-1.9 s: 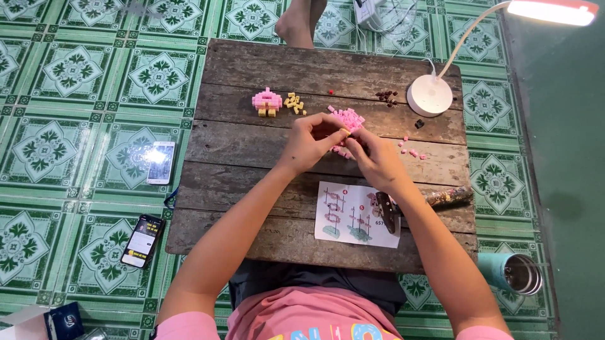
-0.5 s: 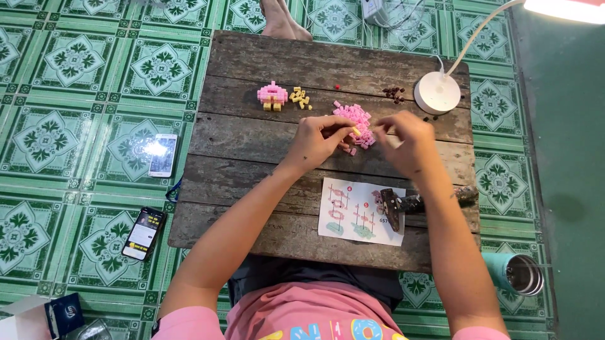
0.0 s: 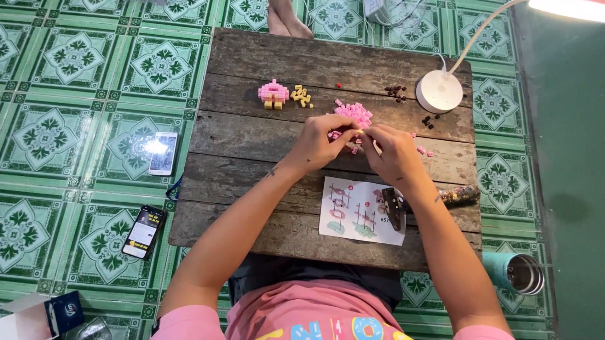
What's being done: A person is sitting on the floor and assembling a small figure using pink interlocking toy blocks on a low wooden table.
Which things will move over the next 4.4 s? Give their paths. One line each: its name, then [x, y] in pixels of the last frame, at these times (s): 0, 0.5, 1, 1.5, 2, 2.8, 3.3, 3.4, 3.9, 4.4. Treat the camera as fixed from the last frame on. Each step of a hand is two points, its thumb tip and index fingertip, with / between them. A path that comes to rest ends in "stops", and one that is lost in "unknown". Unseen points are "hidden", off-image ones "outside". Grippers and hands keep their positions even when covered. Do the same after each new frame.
pink block figure with yellow feet: [273, 94] [273, 94] [273, 94] [273, 94] [276, 93] [254, 89] stops
small yellow block piece: [360, 132] [360, 134] [360, 135] [377, 122] hidden hidden hidden hidden hidden hidden
bunch of loose yellow blocks: [302, 95] [302, 95] [302, 95] [302, 95] [302, 95] [289, 96] [303, 90] [303, 89] [299, 85] [294, 82]
left hand: [356, 129]/[361, 124] [357, 133]/[362, 129] [354, 131]/[359, 130] [316, 103]/[320, 101] [279, 105]/[281, 86] [263, 99]/[263, 79] [313, 105]/[323, 83] [318, 104]/[325, 89] [298, 74]/[311, 58] [282, 73]/[294, 59]
right hand: [360, 135]/[363, 143] [362, 135]/[363, 145] [362, 136]/[364, 149] [377, 122]/[378, 134] [330, 101]/[338, 104] [298, 106]/[284, 91] [359, 113]/[349, 97] [380, 120]/[371, 104] [423, 133]/[416, 122] [415, 133]/[411, 126]

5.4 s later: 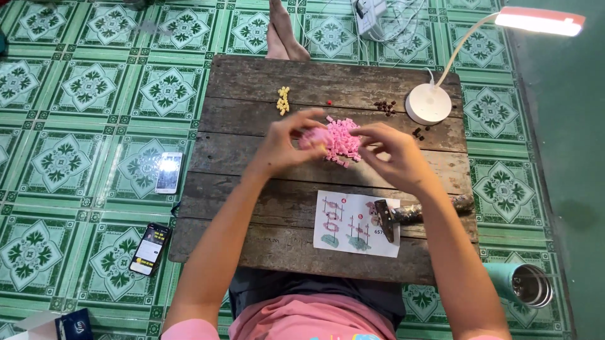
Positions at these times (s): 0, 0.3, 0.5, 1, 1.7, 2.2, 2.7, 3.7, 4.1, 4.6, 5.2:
pink block figure with yellow feet: [314, 140] [328, 150] [330, 149] [309, 134] [257, 121] stops
small pink block assembly: hidden hidden hidden hidden hidden [340, 146] [341, 146] [335, 147] [328, 134] [339, 141] [300, 105]
left hand: [325, 156]/[324, 116] [340, 169]/[342, 116] [335, 169]/[343, 111] [317, 148]/[324, 115] [317, 143]/[323, 130] [338, 147]/[343, 139] [337, 148]/[342, 140] [330, 142]/[336, 137] [325, 135]/[332, 121] [338, 148]/[344, 132] [305, 113]/[303, 98]
right hand: [358, 151]/[351, 134] [335, 159]/[332, 144] [337, 159]/[334, 141] [356, 141]/[347, 136] [348, 146]/[346, 145] [344, 147]/[344, 145] [343, 148]/[346, 146] [342, 153]/[347, 150] [373, 150]/[368, 138] [342, 148]/[345, 147] [320, 160]/[323, 156]

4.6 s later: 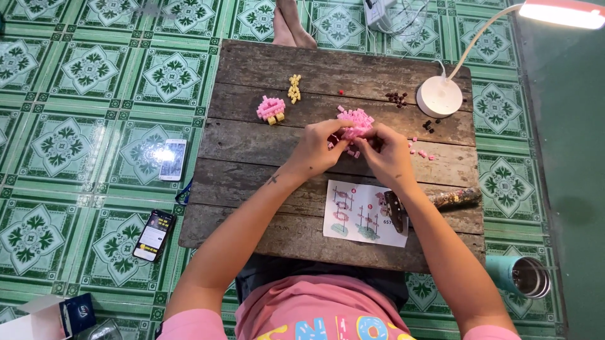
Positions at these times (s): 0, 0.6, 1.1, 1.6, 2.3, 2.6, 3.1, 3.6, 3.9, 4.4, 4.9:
small pink block assembly: [351, 132] [314, 95] [270, 77] [258, 75] [268, 76] [283, 83] [343, 124] [337, 118] [348, 128] stops
left hand: [349, 139]/[356, 123] [319, 103]/[317, 87] [274, 86]/[270, 66] [260, 83]/[255, 63] [269, 85]/[262, 65] [285, 90]/[279, 71] [343, 129]/[348, 114] [333, 121]/[341, 105] [346, 133]/[352, 120] [343, 129]/[345, 117] [342, 130]/[349, 120]
right hand: [354, 139]/[357, 139] [332, 151]/[336, 146] [315, 103]/[312, 105] [289, 125]/[289, 124] [311, 95]/[310, 95] [310, 99]/[306, 91] [351, 148]/[357, 144] [360, 139]/[371, 144] [355, 135]/[362, 133] [348, 145]/[356, 152] [357, 134]/[363, 135]

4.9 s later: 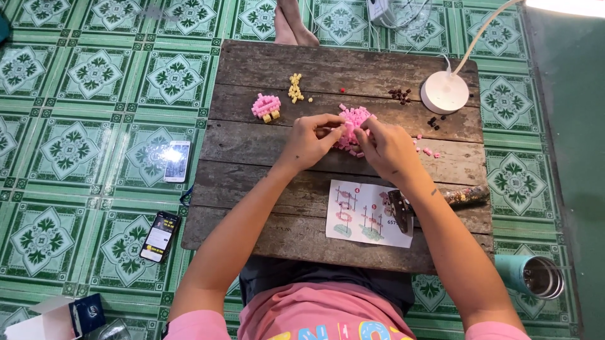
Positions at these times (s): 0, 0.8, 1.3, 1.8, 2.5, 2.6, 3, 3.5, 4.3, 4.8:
left hand: [342, 129]/[348, 119] [346, 134]/[353, 125] [344, 135]/[353, 122] [345, 135]/[353, 114] [337, 126]/[341, 107] [337, 127]/[342, 104] [345, 133]/[352, 113] [342, 130]/[347, 113] [347, 131]/[347, 122] [346, 127]/[346, 116]
right hand: [357, 133]/[363, 133] [357, 140]/[365, 144] [358, 143]/[352, 139] [355, 135]/[357, 128] [351, 144]/[351, 136] [355, 138]/[356, 131] [350, 136]/[351, 129] [357, 143]/[360, 135] [357, 136]/[356, 131] [360, 135]/[357, 122]

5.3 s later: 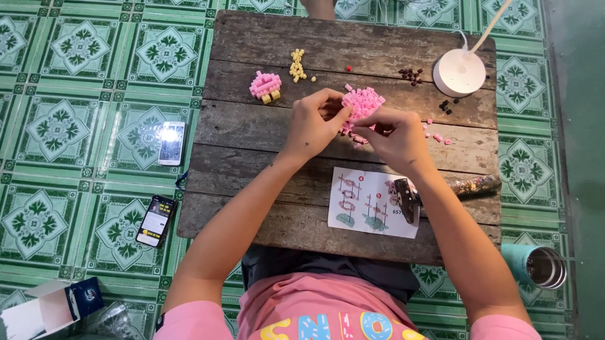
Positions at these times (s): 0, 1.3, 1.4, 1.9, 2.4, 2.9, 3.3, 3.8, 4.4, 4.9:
pink block figure with yellow feet: [266, 86] [266, 86] [266, 86] [266, 86] [266, 86] [266, 86] [266, 86] [279, 85] [352, 109] [350, 116]
small pink block assembly: [350, 106] [357, 110] [357, 110] [350, 101] [361, 118] [360, 120] hidden hidden hidden hidden
left hand: [349, 108]/[347, 99] [357, 109]/[356, 105] [357, 109]/[354, 105] [352, 101]/[350, 99] [360, 119]/[361, 108] [357, 118]/[362, 113] [307, 88]/[316, 77] [282, 87]/[275, 80] [351, 111]/[351, 93] [360, 126]/[358, 103]
right hand: [356, 128]/[351, 118] [362, 114]/[361, 121] [363, 118]/[358, 123] [348, 134]/[353, 131] [365, 125]/[364, 122] [357, 132]/[367, 134] [360, 125]/[380, 135] [359, 130]/[368, 127] [358, 123]/[359, 111] [359, 127]/[356, 123]

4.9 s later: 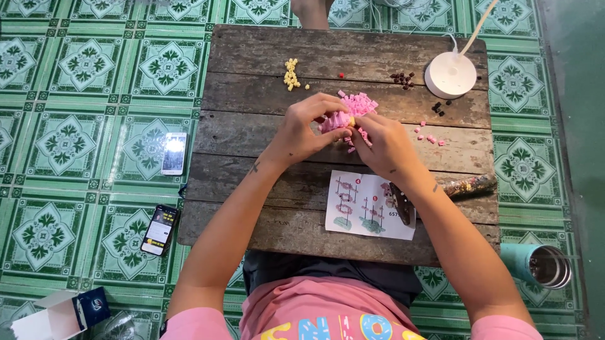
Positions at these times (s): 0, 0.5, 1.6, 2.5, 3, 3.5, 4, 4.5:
pink block figure with yellow feet: [338, 121] [339, 116] [261, 85] [338, 111] [355, 110] stops
left hand: [352, 130]/[349, 108] [347, 124]/[337, 105] [267, 70]/[269, 59] [338, 124]/[345, 95] [342, 117]/[342, 109] [346, 118]/[347, 108] [347, 118]/[344, 113] [346, 116]/[343, 116]
right hand: [353, 131]/[351, 128] [355, 125]/[352, 119] [309, 80]/[317, 84] [343, 119]/[349, 129] [353, 122]/[359, 131] [356, 121]/[359, 126] [353, 121]/[358, 129] [355, 122]/[359, 131]

